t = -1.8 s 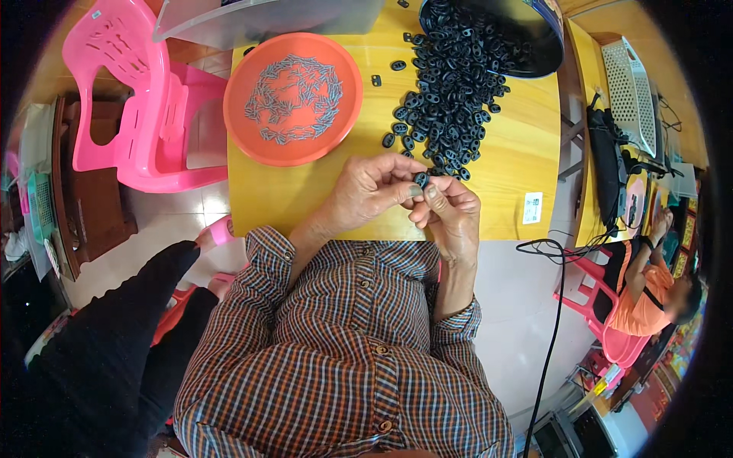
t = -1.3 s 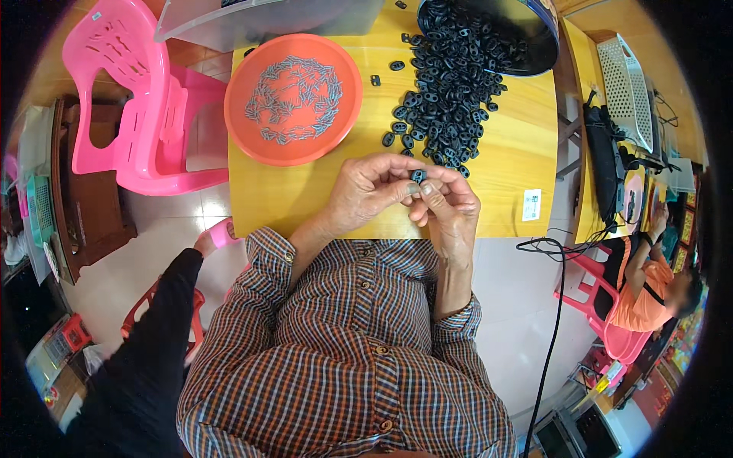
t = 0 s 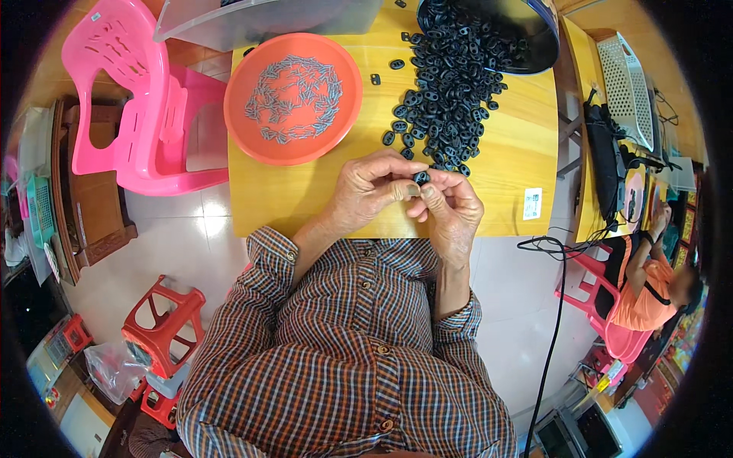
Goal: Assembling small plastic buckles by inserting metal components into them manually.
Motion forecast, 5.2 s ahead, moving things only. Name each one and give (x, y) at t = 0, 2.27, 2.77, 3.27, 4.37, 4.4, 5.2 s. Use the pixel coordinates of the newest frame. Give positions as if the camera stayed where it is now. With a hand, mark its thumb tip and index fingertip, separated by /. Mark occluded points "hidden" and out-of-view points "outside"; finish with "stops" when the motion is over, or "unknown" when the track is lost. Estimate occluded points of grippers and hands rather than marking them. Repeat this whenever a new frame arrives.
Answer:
black oval plastic buckle: (420, 177) (359, 187) stops
small black buckle insert: hidden hidden (396, 174) (392, 174) (413, 179) (413, 178) (399, 179)
right hand: (428, 187)/(430, 177) (398, 170)/(404, 167) (377, 195)/(383, 188) (407, 182)/(402, 167) (419, 182)/(413, 183) (418, 182)/(413, 183) (403, 185)/(402, 189)

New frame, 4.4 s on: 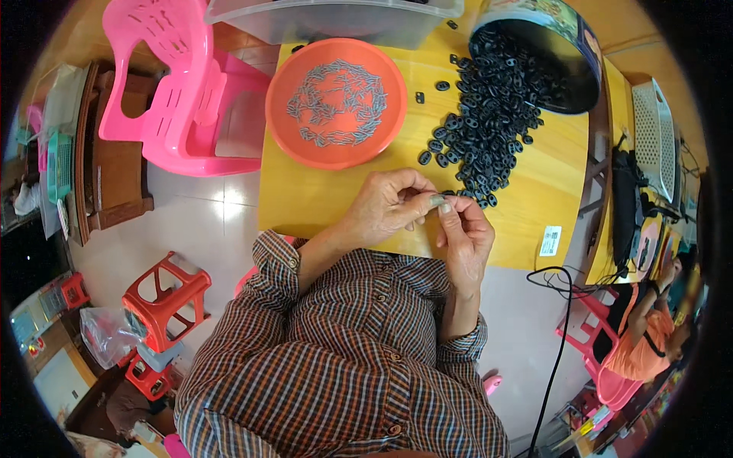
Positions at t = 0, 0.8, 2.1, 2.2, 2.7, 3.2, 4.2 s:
left hand: (431, 198)/(432, 195) (417, 197)/(415, 195) (345, 172)/(332, 141) (343, 171)/(329, 141) (350, 174)/(332, 146) (354, 177)/(343, 153) (347, 170)/(344, 162)
right hand: (447, 204)/(441, 204) (432, 205)/(429, 209) (442, 198)/(439, 202) stops

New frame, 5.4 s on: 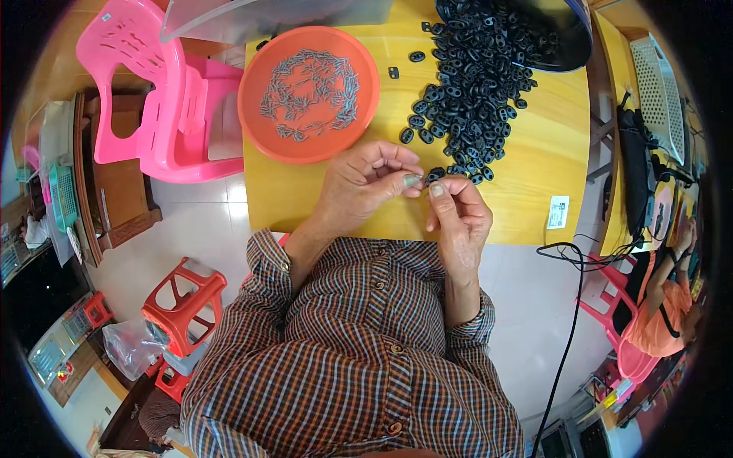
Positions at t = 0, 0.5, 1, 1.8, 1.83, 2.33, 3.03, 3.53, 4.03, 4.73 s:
small black buckle insert: (432, 180) (429, 178) (429, 178) (430, 178) (430, 178) (426, 180) (418, 183) (426, 184) (432, 178) (446, 176)
right hand: (438, 187)/(433, 193) (435, 186)/(431, 190) (435, 186)/(432, 191) (437, 183)/(429, 184) (437, 184)/(428, 184) (433, 186)/(427, 191) (424, 193)/(428, 197) (432, 190)/(431, 192) (440, 183)/(435, 188) (452, 183)/(447, 187)

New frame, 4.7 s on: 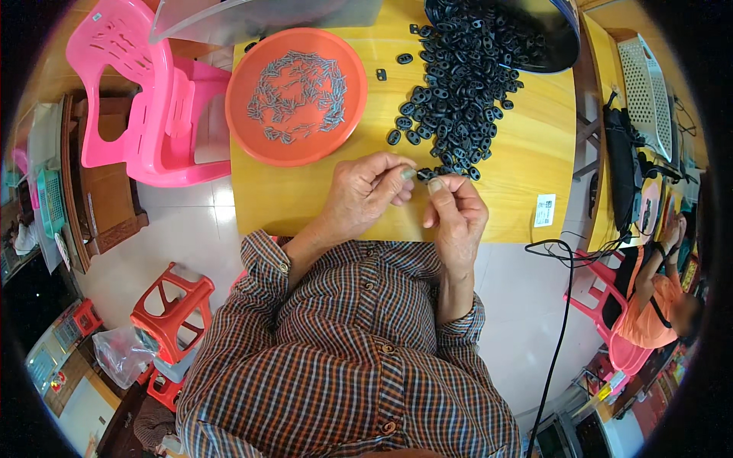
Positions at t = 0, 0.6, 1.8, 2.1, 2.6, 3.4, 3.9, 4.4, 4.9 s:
black oval plastic buckle: (424, 174) (426, 173) (428, 172) (427, 176) (408, 180) (273, 174) stops
black oval plastic buckle: (394, 137) (394, 137) (394, 137) (394, 137) (394, 137) (394, 137) (394, 137) (407, 147) (421, 157)
small black buckle insert: (433, 176) (463, 175) (451, 175) (452, 175) (459, 175) (472, 173) (489, 171) (473, 173) (455, 175)
left hand: (405, 173)/(409, 173) (415, 171)/(417, 155) (418, 178)/(423, 167) (418, 179)/(425, 167) (398, 184)/(410, 168) (277, 185)/(267, 168) (374, 175)/(377, 163) (397, 148)/(393, 136) (413, 160)/(424, 141)
right hand: (438, 183)/(434, 187) (470, 178)/(465, 182) (460, 178)/(452, 181) (461, 178)/(454, 177) (465, 179)/(459, 179) (479, 176)/(472, 176) (496, 177)/(489, 178) (480, 178)/(473, 177) (464, 179)/(456, 181)

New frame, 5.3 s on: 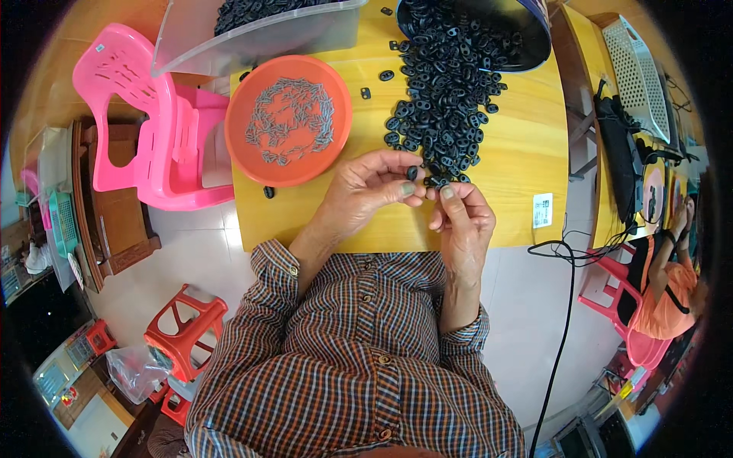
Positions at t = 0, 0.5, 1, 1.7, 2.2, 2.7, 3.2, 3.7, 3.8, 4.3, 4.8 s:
black oval plastic buckle: (412, 173) (415, 175) (416, 179) (412, 184) (418, 179) (419, 183) (421, 185) (420, 189) (419, 189) (414, 192) (414, 207)
small black buckle insert: (442, 184) (437, 187) (438, 186) (434, 188) (433, 187) (431, 187) (430, 189) (428, 191) (427, 191) (423, 195) hidden
left hand: (406, 182)/(418, 158) (405, 180)/(417, 158) (412, 193)/(421, 164) (405, 177)/(418, 166) (413, 189)/(423, 165) (414, 196)/(425, 167) (415, 197)/(428, 171) (415, 199)/(429, 177) (414, 199)/(428, 177) (409, 202)/(424, 181) (409, 213)/(426, 194)
right hand: (451, 189)/(444, 192) (442, 193)/(439, 196) (445, 191)/(440, 196) (440, 193)/(437, 197) (440, 192)/(436, 196) (438, 192)/(434, 196) (435, 193)/(431, 197) (438, 194)/(432, 198) (438, 195)/(432, 199) (430, 198)/(426, 202) (426, 209)/(426, 214)

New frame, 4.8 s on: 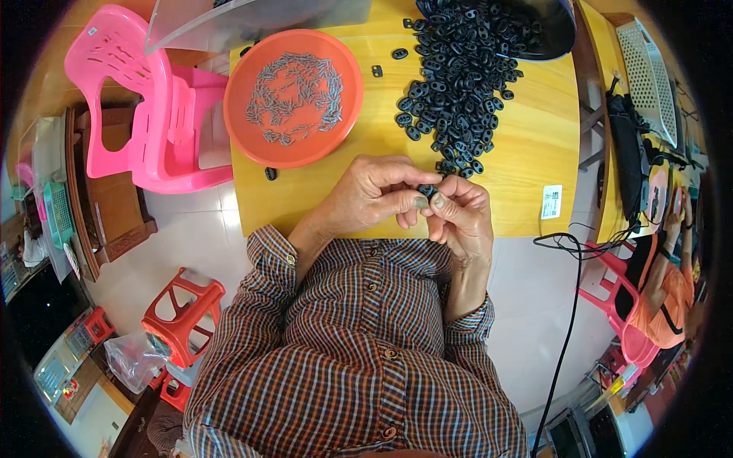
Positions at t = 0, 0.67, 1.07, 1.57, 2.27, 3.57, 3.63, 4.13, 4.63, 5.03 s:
black oval plastic buckle: (426, 192) (372, 166) (367, 173) (365, 171) hidden (359, 173) stops
small black buckle insert: hidden (441, 179) (441, 179) (439, 177) (426, 191) (411, 161) stops
left hand: (420, 198)/(439, 179) (375, 176)/(379, 161) (366, 178)/(370, 163) (365, 177)/(366, 159) (412, 193)/(423, 180) (326, 163)/(307, 141) (332, 164)/(310, 136) (335, 161)/(322, 141) (320, 155)/(313, 145) (305, 142)/(308, 121)
right hand: (437, 194)/(437, 200) (463, 180)/(461, 183) (482, 173)/(482, 175) (441, 181)/(451, 183) (443, 182)/(437, 195) (425, 162)/(423, 170) (424, 163)/(423, 171) stops

